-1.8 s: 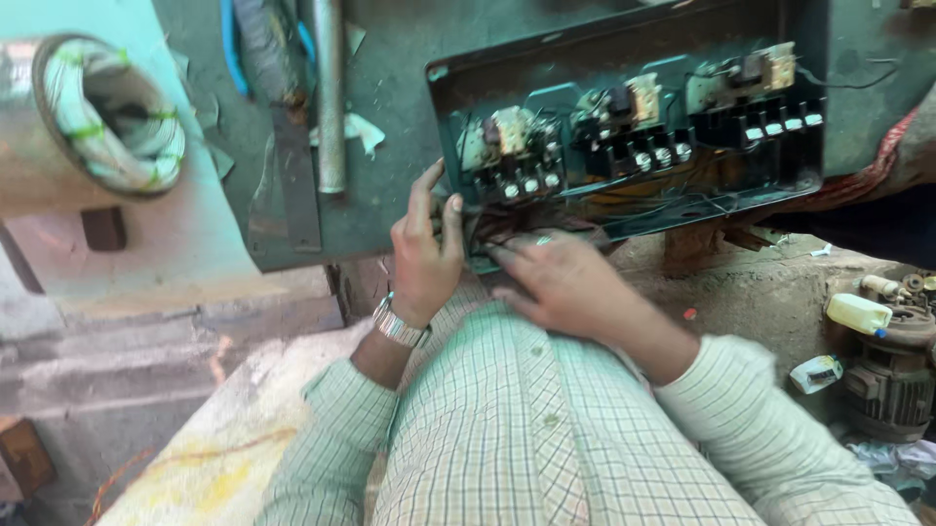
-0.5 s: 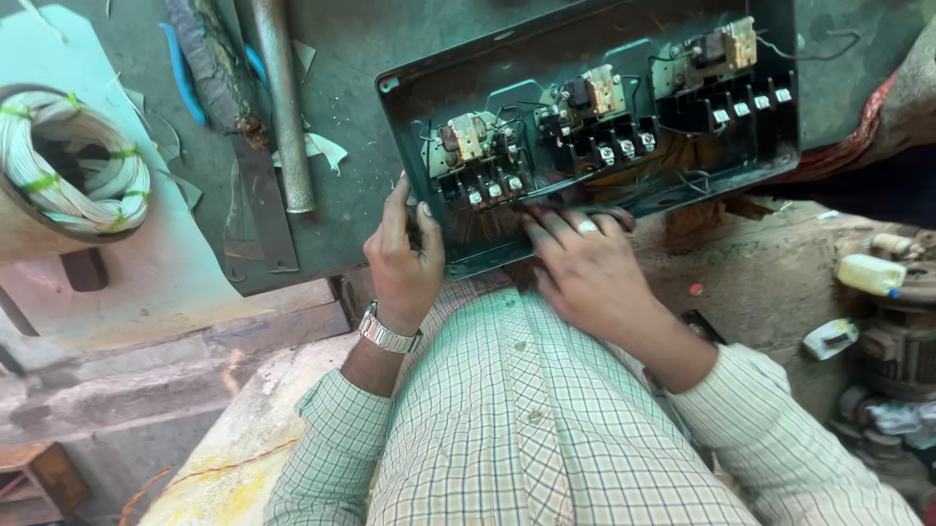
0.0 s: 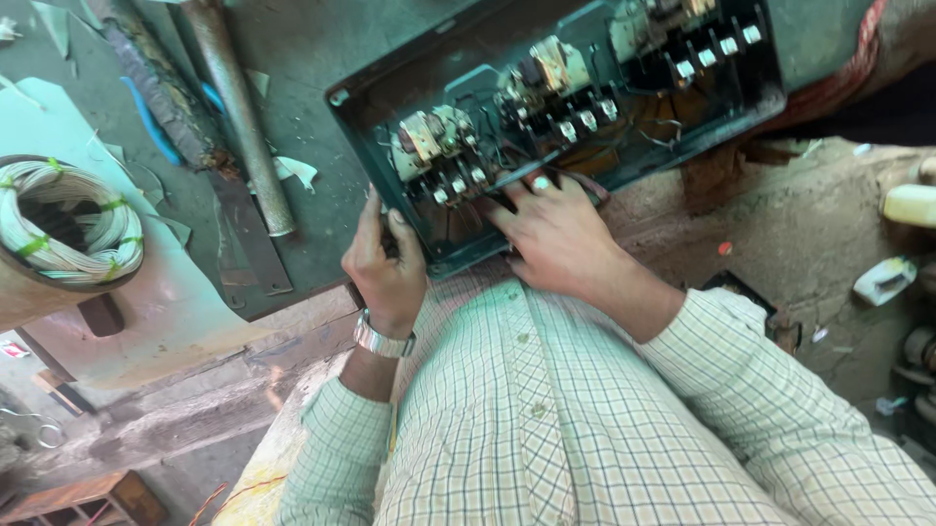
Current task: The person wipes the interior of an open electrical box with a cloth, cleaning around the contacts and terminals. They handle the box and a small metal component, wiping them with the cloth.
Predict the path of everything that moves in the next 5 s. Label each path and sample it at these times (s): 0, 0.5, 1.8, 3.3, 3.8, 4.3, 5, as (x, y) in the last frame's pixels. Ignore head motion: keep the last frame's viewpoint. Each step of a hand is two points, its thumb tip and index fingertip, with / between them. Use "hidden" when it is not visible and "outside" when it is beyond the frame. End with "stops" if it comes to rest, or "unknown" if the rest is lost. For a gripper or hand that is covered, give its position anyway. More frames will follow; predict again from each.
red and grey patterned cloth: (563, 184) (561, 186) (548, 245) (644, 93) (659, 126) (662, 121) (658, 112)
left hand: (391, 210)/(372, 178) (393, 213)/(373, 181) (531, 254)/(513, 205) (685, 178)/(709, 141) (681, 182)/(700, 145) (675, 183)/(693, 145) (652, 199)/(674, 165)
right hand: (519, 257)/(491, 200) (523, 264)/(501, 212) (567, 253)/(565, 212) (657, 64)/(626, 56) (641, 134)/(655, 104) (644, 121)/(657, 92) (653, 101)/(647, 75)

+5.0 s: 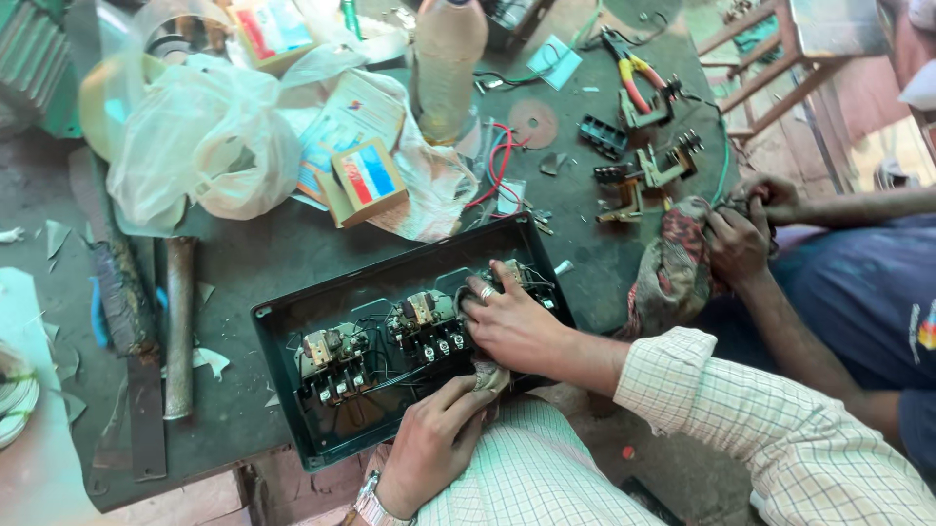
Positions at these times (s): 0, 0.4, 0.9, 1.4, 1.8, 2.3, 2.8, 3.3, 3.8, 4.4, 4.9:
red and grey patterned cloth: (483, 351) (481, 359) (458, 346) (373, 391) (382, 382) (383, 381) (393, 362) (363, 335) (407, 357) (437, 401) (442, 412)
left hand: (480, 420)/(490, 393) (475, 426)/(486, 399) (456, 431)/(463, 408) (381, 449)/(382, 429) (394, 435)/(387, 411) (401, 430)/(391, 409) (404, 434)/(403, 410) (415, 408)/(406, 360) (414, 421)/(416, 381) (419, 425)/(420, 387) (417, 417)/(422, 392)
right hand: (484, 341)/(479, 322) (476, 347)/(478, 335) (471, 326)/(460, 315) (402, 375)/(379, 366) (417, 376)/(392, 354) (404, 373)/(388, 359) (418, 360)/(403, 348) (376, 314)/(356, 305) (401, 328)/(354, 294) (395, 339)/(368, 306) (381, 333)/(369, 313)

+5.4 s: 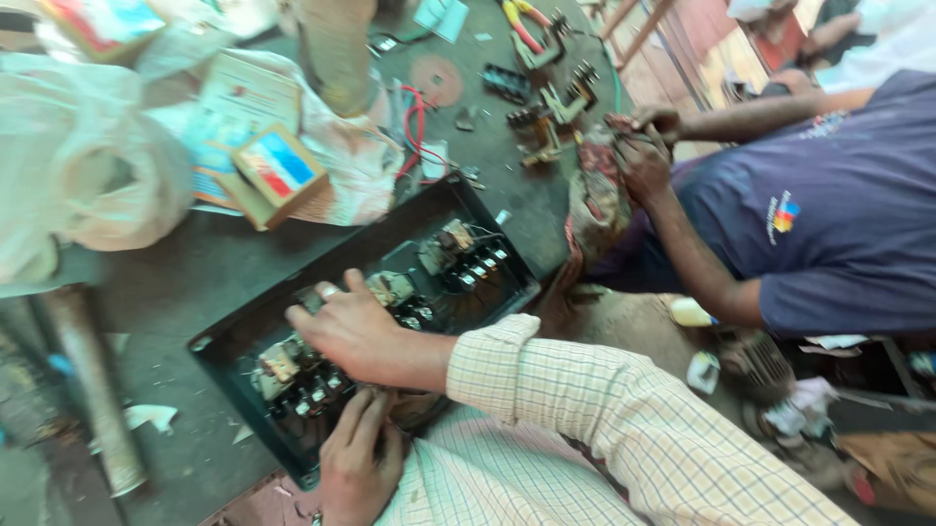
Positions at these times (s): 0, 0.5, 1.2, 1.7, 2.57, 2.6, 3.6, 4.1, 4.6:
red and grey patterned cloth: (409, 405) (408, 404) (376, 283) (340, 353) (357, 353) (354, 352) (296, 404) (303, 397) (314, 378)
left hand: (388, 420)/(387, 391) (387, 422)/(381, 393) (408, 434)/(401, 389) (421, 431)/(412, 388) (420, 412)/(407, 378) (420, 412)/(407, 378) (362, 452)/(298, 426) (361, 460)/(299, 430) (428, 431)/(421, 393)
right hand: (336, 339)/(305, 316) (335, 340)/(298, 317) (378, 265)/(398, 251) (332, 334)/(314, 317) (330, 330)/(255, 323) (330, 328)/(255, 323) (305, 385)/(255, 379) (316, 369)/(276, 367) (294, 346)/(257, 328)

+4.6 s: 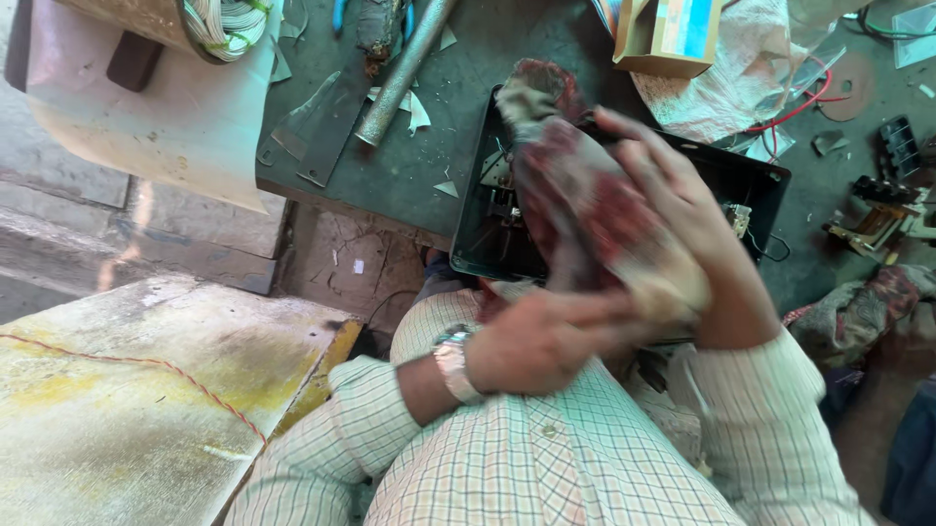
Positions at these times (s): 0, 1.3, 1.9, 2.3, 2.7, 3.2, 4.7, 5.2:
red and grey patterned cloth: (592, 205) (648, 241) (640, 242) (623, 267) (634, 270) (623, 255) (657, 249) (652, 274)
left hand: (593, 339)/(656, 320) (551, 311)/(569, 286) (543, 327)/(554, 303) (554, 338)/(565, 313) (556, 332)/(583, 301) (537, 320)/(547, 297) (538, 329)/(596, 326) (536, 335)/(586, 335)
right hand: (619, 167)/(602, 121) (599, 251)/(611, 216) (580, 254)/(589, 221) (629, 256)/(630, 243) (636, 269)/(657, 253) (570, 273)/(600, 229) (630, 267)/(643, 254) (673, 292)/(676, 276)

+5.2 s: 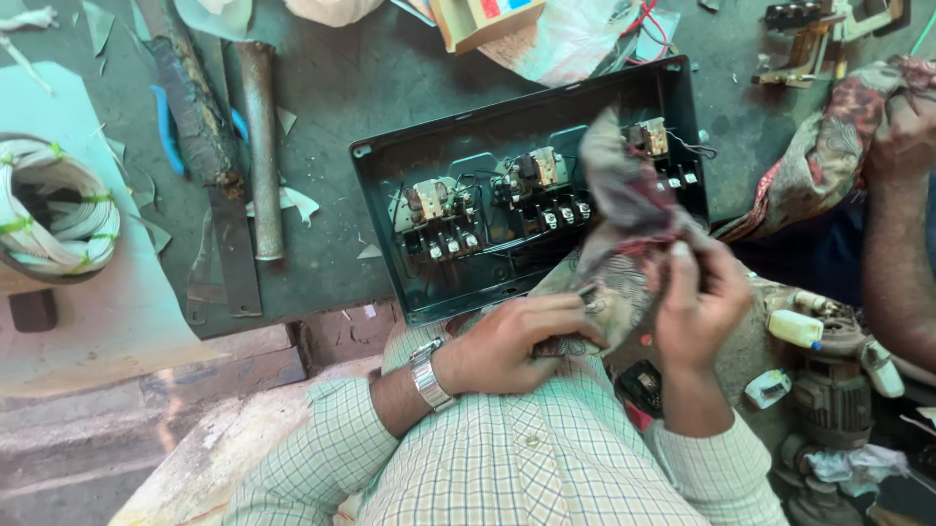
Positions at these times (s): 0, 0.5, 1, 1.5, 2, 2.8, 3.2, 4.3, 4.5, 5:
open dark metal electrical box with three contactors: (534, 190) (534, 190) (534, 190) (534, 190) (534, 190) (534, 190) (534, 190) (556, 183) (550, 181) (530, 191)
red and grey patterned cloth: (629, 241) (583, 215) (711, 310) (706, 321) (823, 319) (726, 249) (750, 249) (709, 251) (722, 260) (685, 221)
left hand: (558, 358)/(600, 339) (555, 362)/(588, 345) (582, 362)/(639, 294) (650, 351)/(662, 326) (830, 381)/(845, 308) (501, 397)/(494, 391) (428, 411)/(421, 401) (372, 257)/(365, 274) (360, 247)/(354, 266) (376, 249)/(370, 258)
right hand: (660, 239)/(654, 222) (582, 249)/(585, 228) (859, 352)/(809, 298) (760, 373)/(754, 321) (820, 330)/(841, 257) (663, 322)/(661, 263) (781, 281)/(768, 259) (708, 245)/(700, 241) (714, 239)/(705, 239) (679, 221)/(681, 213)

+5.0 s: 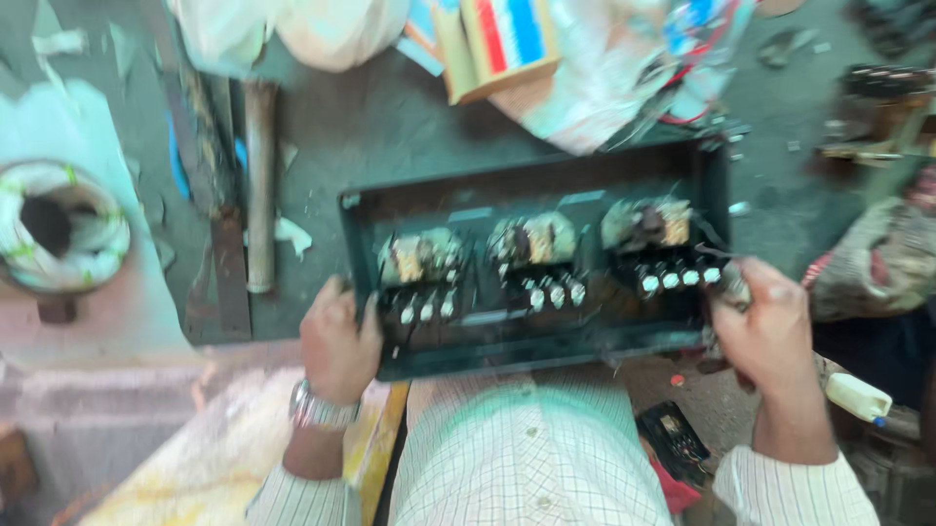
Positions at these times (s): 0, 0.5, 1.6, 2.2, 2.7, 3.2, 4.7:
open dark metal electrical box with three contactors: (538, 260) (576, 274) (661, 310) (545, 255) (547, 255) (568, 269) (587, 265)
red and grey patterned cloth: (731, 292) (729, 336) (601, 291) (641, 341) (689, 340) outside (804, 266)
left hand: (371, 300)/(366, 308) (391, 413)/(394, 347) (609, 458)/(647, 269) (542, 185)/(615, 115) (564, 159)/(608, 131) (582, 167)/(602, 142) (567, 176)/(528, 162)
right hand: (723, 291)/(728, 282) (747, 360)/(743, 358) (824, 348)/(802, 294) (861, 394)/(851, 383) (901, 424)/(890, 398) outside outside

